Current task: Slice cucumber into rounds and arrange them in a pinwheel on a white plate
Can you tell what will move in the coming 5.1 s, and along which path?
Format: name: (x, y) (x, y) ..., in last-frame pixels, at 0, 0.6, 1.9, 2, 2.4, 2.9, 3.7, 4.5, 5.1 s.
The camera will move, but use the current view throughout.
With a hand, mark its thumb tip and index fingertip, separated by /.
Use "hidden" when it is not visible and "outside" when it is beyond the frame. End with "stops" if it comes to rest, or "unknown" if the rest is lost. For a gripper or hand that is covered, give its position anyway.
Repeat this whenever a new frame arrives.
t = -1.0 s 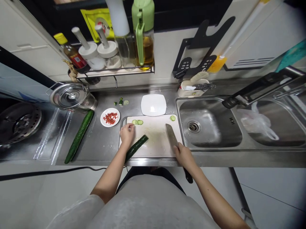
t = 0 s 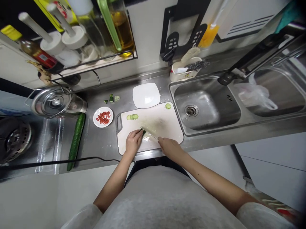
kitchen knife with black handle: (154, 136) (152, 136) (151, 134) (151, 134) (150, 133) (150, 134) (150, 134) (161, 131) (162, 133)
left hand: (141, 135)/(143, 130) (141, 134)/(143, 132) (142, 135)/(144, 132) (142, 135)/(144, 132) (141, 135)/(144, 131) (141, 135)/(144, 131) (141, 135)/(144, 131) (139, 132)/(138, 128) (149, 132)/(147, 130)
right hand: (161, 144)/(160, 143) (163, 144)/(160, 145) (160, 141)/(156, 142) (160, 141)/(157, 142) (159, 141)/(156, 142) (159, 141)/(156, 141) (157, 140)/(155, 141) (168, 134)/(164, 131) (168, 134)/(162, 129)

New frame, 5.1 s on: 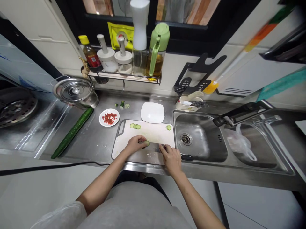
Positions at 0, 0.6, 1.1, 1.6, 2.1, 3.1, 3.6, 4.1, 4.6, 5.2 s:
kitchen knife with black handle: (158, 148) (163, 150) (163, 148) (156, 147) (151, 149) (148, 147) stops
cut cucumber piece: (137, 146) (135, 147) (135, 147) (138, 145) (140, 144) (140, 144) (140, 143) stops
round cucumber slice: (147, 143) (139, 127) stops
left hand: (148, 144)/(147, 142) (137, 128)/(138, 126) (137, 126)/(137, 124) (138, 143)/(141, 141) stops
right hand: (164, 151)/(160, 145) (171, 156)/(166, 149) (169, 153)/(166, 148) (159, 152)/(159, 154) (156, 159)/(154, 158) (155, 157)/(152, 157) (154, 156)/(151, 155) stops

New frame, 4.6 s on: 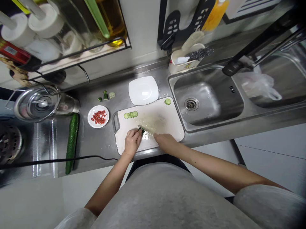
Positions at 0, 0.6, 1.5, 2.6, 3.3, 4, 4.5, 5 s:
kitchen knife with black handle: (150, 132) (150, 132) (158, 129) (165, 129) (154, 137) (153, 137) (152, 135) (150, 134)
cut cucumber piece: (142, 133) (141, 134) (131, 149) (131, 149) (138, 138) (140, 136) (141, 134) (141, 132)
round cucumber slice: hidden hidden (145, 127) (138, 114) stops
left hand: (140, 134)/(142, 130) (140, 134)/(143, 130) (145, 129)/(144, 126) (134, 124)/(136, 122) (140, 134)/(142, 130) (140, 134)/(142, 132) stops
right hand: (160, 139)/(156, 139) (159, 139)/(156, 139) (165, 131)/(159, 126) (167, 132)/(168, 134) (162, 143)/(161, 143) (161, 149)/(160, 144) (163, 143)/(159, 143) (162, 142)/(158, 142)

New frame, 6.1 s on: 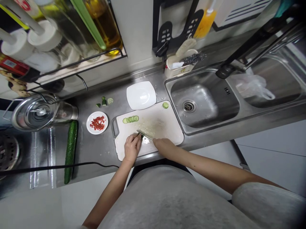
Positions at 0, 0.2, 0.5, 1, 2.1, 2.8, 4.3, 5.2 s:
kitchen knife with black handle: (150, 137) (150, 137) (150, 138) (156, 135) (168, 133) (166, 129) (153, 140) (153, 140)
cut cucumber piece: (141, 137) (140, 136) (140, 138) (130, 154) (130, 154) (130, 154) (138, 142) (138, 142)
left hand: (140, 138)/(142, 136) (140, 138)/(142, 135) (140, 138)/(142, 135) (122, 132)/(124, 129) (137, 120)/(136, 118) (132, 120)/(134, 117) (139, 140)/(141, 135) (140, 139)/(141, 135)
right hand: (160, 145)/(156, 144) (159, 143)/(155, 144) (160, 144)/(156, 143) (163, 138)/(160, 135) (178, 137)/(170, 131) (173, 134)/(171, 131) (161, 147)/(159, 146) (164, 149)/(159, 146)

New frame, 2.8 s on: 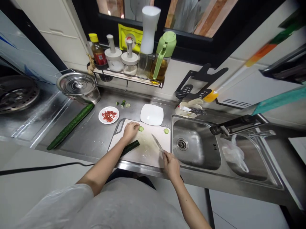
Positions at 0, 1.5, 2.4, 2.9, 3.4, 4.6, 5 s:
kitchen knife with black handle: (160, 148) (146, 151) (145, 151) (144, 149) stops
cut cucumber piece: (130, 148) (138, 143) stops
left hand: (138, 127)/(139, 126) (135, 145)/(138, 142) stops
right hand: (164, 154)/(162, 152) (150, 159)/(148, 158) (151, 163)/(147, 159) (150, 160)/(146, 158) (149, 158)/(146, 157) stops

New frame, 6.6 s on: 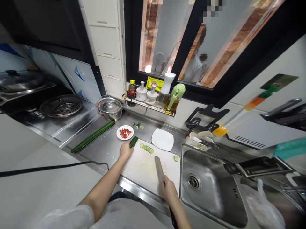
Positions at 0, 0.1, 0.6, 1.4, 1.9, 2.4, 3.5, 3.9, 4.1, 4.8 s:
kitchen knife with black handle: (161, 174) (161, 173) (156, 169) (159, 180) (155, 177) (149, 175) (148, 174) (148, 172) (147, 173) (150, 181)
left hand: (132, 147)/(132, 140) (133, 145)/(132, 139) (137, 143)/(134, 139) (142, 161)/(142, 160) (138, 161)/(139, 159) stops
right hand: (164, 180)/(161, 181) (164, 180)/(161, 181) (162, 176)/(159, 171) (166, 187)/(162, 181) (159, 185)/(158, 183) (157, 187)/(152, 181) (156, 186)/(152, 180) (155, 186)/(151, 180) (155, 185)/(150, 180) (157, 194)/(153, 187)

